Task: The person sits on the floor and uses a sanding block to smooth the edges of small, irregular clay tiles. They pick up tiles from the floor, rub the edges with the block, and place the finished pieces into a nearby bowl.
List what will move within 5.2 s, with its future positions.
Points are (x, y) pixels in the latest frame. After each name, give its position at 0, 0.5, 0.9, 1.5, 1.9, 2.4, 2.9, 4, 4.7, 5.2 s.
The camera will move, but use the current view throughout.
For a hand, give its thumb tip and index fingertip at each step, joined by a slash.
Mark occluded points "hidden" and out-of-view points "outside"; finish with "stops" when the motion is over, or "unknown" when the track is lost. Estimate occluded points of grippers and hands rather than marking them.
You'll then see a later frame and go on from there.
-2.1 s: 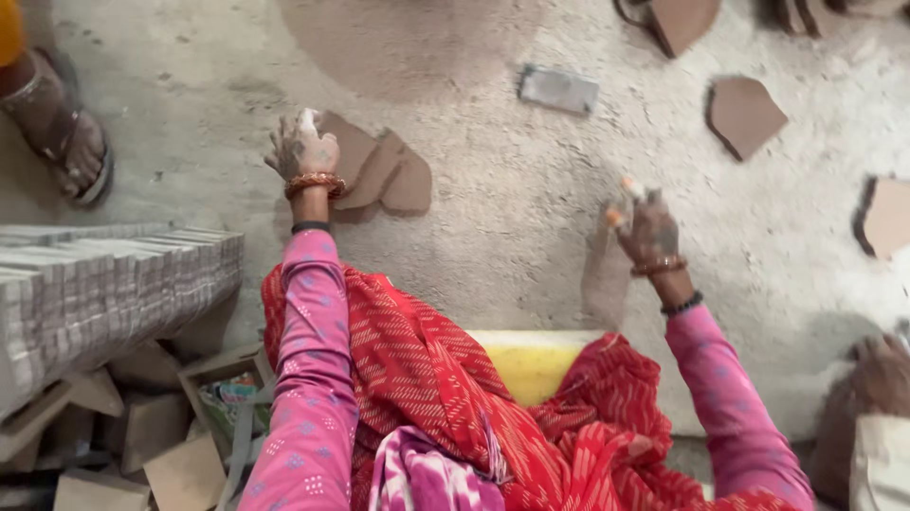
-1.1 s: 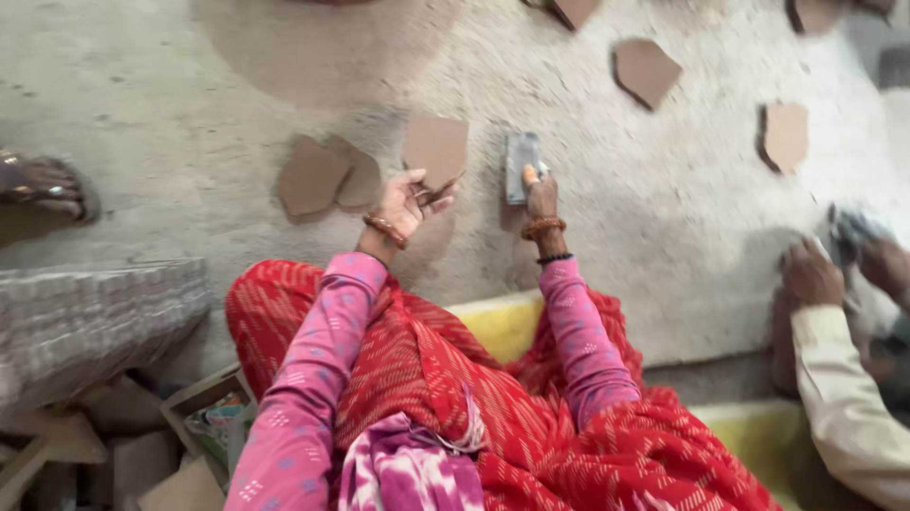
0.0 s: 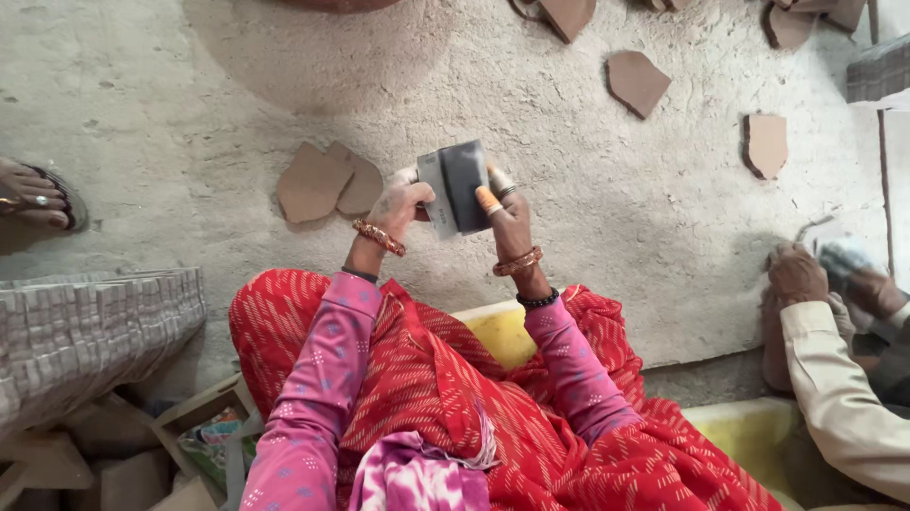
dark sanding block: (466, 185) (462, 188) (486, 181) (492, 173) (509, 194) (503, 193) (507, 189) (510, 201) (496, 184) (470, 181)
worn light grey sandpaper pieces: (435, 194) (433, 203) (452, 192) (430, 187) (365, 182) (276, 246) (215, 316) (192, 385) stops
left hand: (431, 192)/(444, 181) (451, 192)/(446, 172) (439, 185)/(431, 159) (412, 171)/(411, 155) (354, 185)/(344, 157) (238, 243)/(253, 253) (188, 330)/(187, 325) (183, 420)/(132, 429) (440, 195)/(427, 184) (452, 206)/(438, 199)
right hand: (482, 191)/(483, 165) (440, 225)/(479, 162) (472, 209)/(489, 161) (472, 199)/(492, 159) (485, 214)/(514, 198) (493, 209)/(513, 182) (497, 203)/(508, 178) (502, 207)/(509, 194) (499, 193)/(510, 186) (471, 199)/(477, 180)

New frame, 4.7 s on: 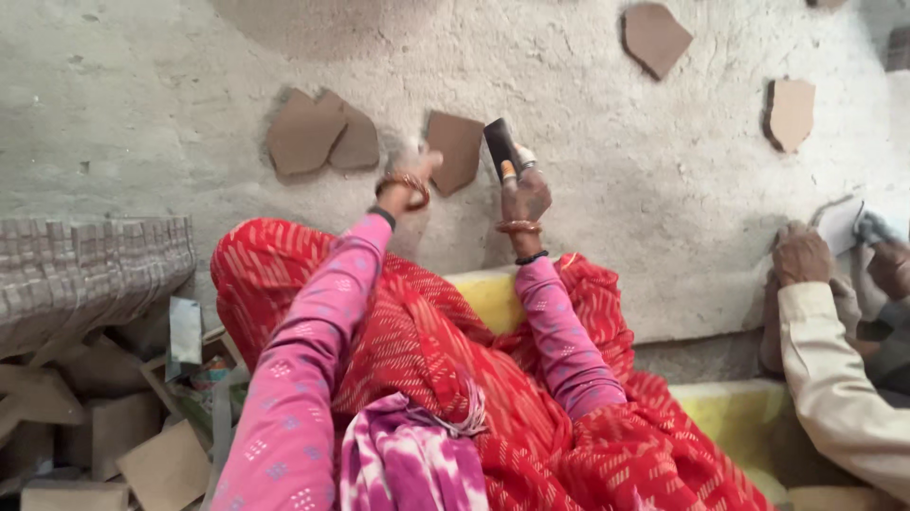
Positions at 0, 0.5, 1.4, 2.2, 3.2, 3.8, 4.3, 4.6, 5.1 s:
brown shield-shaped clay tile: (454, 149) (453, 149) (450, 148) (459, 133) (445, 146) (451, 134) (458, 133) (434, 141) (460, 130)
dark sanding block: (500, 149) (474, 143) (467, 116) (436, 141) (472, 115) (455, 155) (436, 146) (436, 108) (428, 133)
left hand: (442, 156)/(430, 146) (454, 170)/(441, 163) (443, 166)/(434, 151) (434, 163)/(430, 145) (429, 165)/(424, 145) (430, 160)/(426, 137) (436, 161)/(432, 135) stops
right hand: (503, 158)/(514, 151) (473, 162)/(480, 143) (475, 142)/(469, 108) (433, 176)/(437, 121) (475, 145)/(474, 123) (466, 171)/(466, 152) (429, 171)/(439, 131) (442, 131)/(435, 105) (427, 164)/(435, 117)

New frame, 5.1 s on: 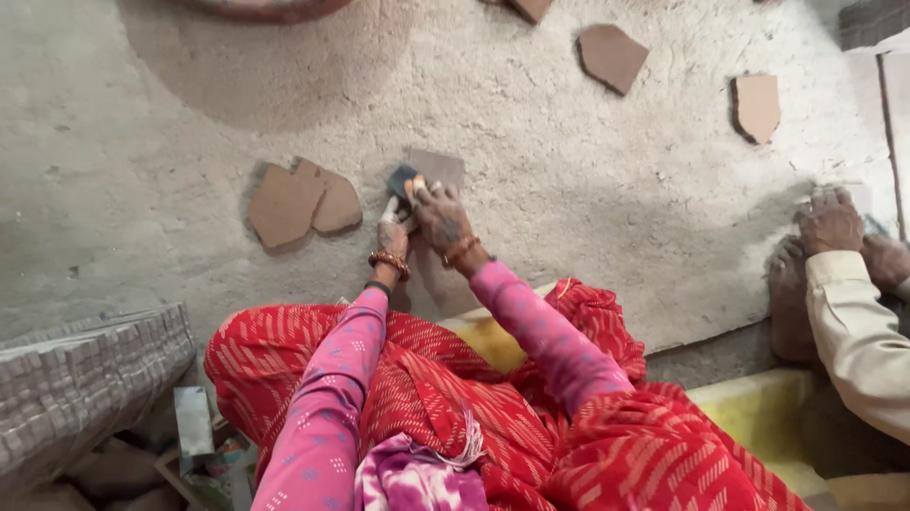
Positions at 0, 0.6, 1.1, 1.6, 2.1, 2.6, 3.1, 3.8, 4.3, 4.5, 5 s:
brown shield-shaped clay tile: (437, 173) (425, 188) (427, 188) (423, 186) (417, 188) (436, 173) (436, 203) (450, 234) (429, 195) stops
dark sanding block: (405, 183) (445, 171) (453, 159) (445, 154) (416, 164) (422, 187) (496, 167) (484, 166) (439, 204) (454, 163) (455, 162)
left hand: (423, 206)/(412, 179) (418, 212)/(408, 182) (417, 212)/(406, 182) (417, 209)/(406, 180) (420, 207)/(410, 177) (425, 203)/(413, 170) (411, 249)/(403, 233) (428, 228)/(410, 216) (429, 218)/(425, 206) stops
right hand: (408, 213)/(410, 168) (446, 194)/(446, 176) (454, 182)/(457, 172) (444, 181)/(443, 170) (426, 192)/(424, 174) (413, 229)/(426, 174) (490, 157)/(491, 152) (488, 170)/(493, 169) (446, 227)/(444, 206) (464, 181)/(459, 163) (457, 188)/(454, 172)

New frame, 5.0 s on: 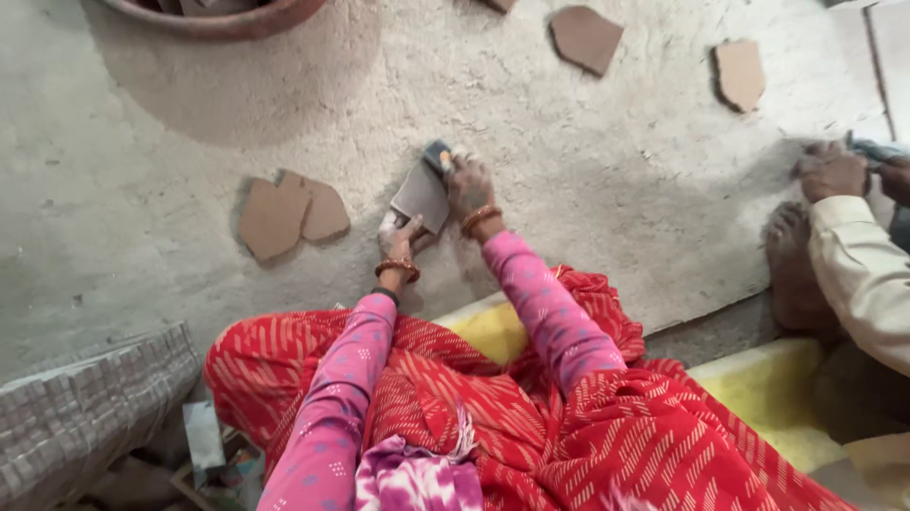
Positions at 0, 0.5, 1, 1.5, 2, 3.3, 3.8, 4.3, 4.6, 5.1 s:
brown shield-shaped clay tile: (421, 197) (421, 197) (417, 197) (427, 187) (425, 188) (423, 195) (413, 199) (399, 196) (413, 215) (411, 224)
dark sanding block: (439, 158) (441, 166) (437, 190) (435, 207) (411, 184) (440, 194) (444, 173) (444, 160) (468, 175) (415, 206)
left hand: (419, 213)/(414, 198) (419, 217)/(414, 201) (419, 216)/(415, 200) (422, 214)/(420, 201) (419, 217)/(416, 207) (420, 217)/(415, 201) (417, 213)/(418, 208) (398, 214)/(387, 190) (403, 226)/(399, 205) (413, 222)/(411, 216)
right hand: (444, 183)/(439, 168) (443, 189)/(444, 176) (443, 209)/(445, 203) (443, 220)/(447, 207) (422, 199)/(420, 187) (451, 211)/(451, 204) (444, 209)/(443, 185) (449, 173)/(452, 160) (454, 186)/(455, 186) (436, 225)/(439, 220)

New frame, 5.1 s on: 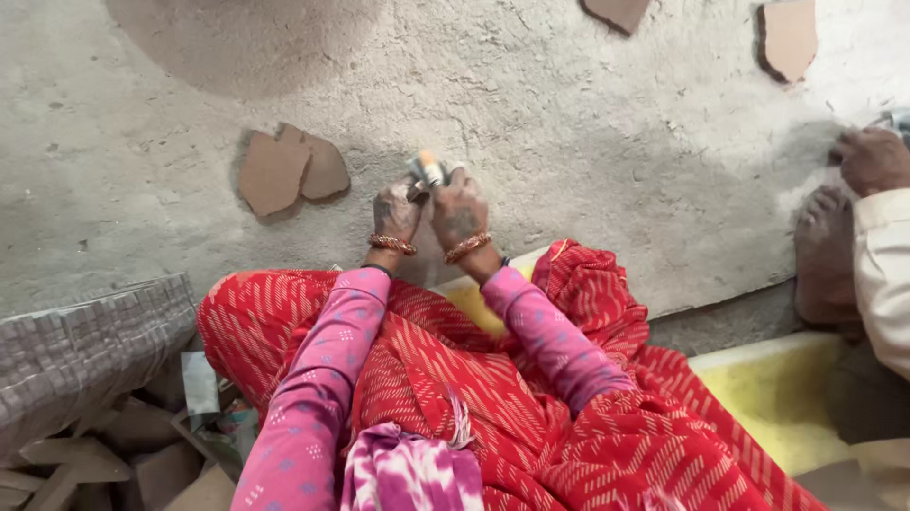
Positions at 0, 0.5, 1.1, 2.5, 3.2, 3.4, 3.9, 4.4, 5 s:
brown shield-shaped clay tile: (418, 189) (430, 181) (421, 185) (430, 174) (431, 185) (435, 178) stops
dark sanding block: (422, 169) (446, 150) (425, 172) (452, 149) (438, 164) (456, 140) (424, 165) (445, 144) (439, 134)
left hand: (420, 186)/(419, 180) (417, 194)/(430, 175) (424, 179)/(426, 177) (424, 180)/(429, 171) (429, 188)/(435, 175) (428, 187)/(434, 177) (427, 173)/(429, 177) (422, 180)/(424, 176) (425, 185)/(433, 164)
right hand: (443, 190)/(447, 185) (455, 181)/(457, 181) (450, 179)/(450, 171) (444, 153)/(465, 139) (444, 157)/(460, 138) (445, 157)/(461, 139) (420, 166)/(433, 146) (443, 150)/(454, 138) (441, 141)/(460, 141)

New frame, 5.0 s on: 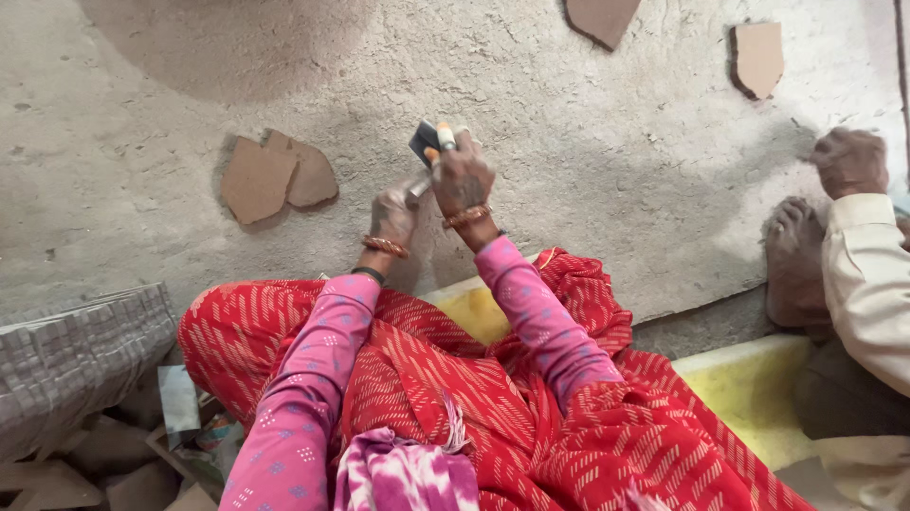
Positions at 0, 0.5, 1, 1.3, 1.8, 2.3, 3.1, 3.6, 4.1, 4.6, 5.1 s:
dark sanding block: (427, 143) (420, 137) (426, 152) (444, 173) (420, 164) (487, 168) (441, 154) (423, 136) (430, 145) (412, 164) (465, 163)
left hand: (411, 193)/(419, 173) (409, 197)/(422, 171) (416, 185)/(423, 169) (410, 196)/(415, 175) (413, 187)/(415, 181) (412, 192)/(406, 181) (396, 191)/(401, 180) (399, 187)/(414, 163) stops
right hand: (428, 150)/(446, 151) (429, 151)/(439, 132) (424, 151)/(443, 147) (445, 171)/(457, 153) (418, 170)/(434, 148) (478, 166)/(494, 158) (436, 189)/(447, 181) (436, 145)/(437, 154) (438, 161)/(442, 168) (436, 180)/(436, 178) (450, 140)/(448, 161)

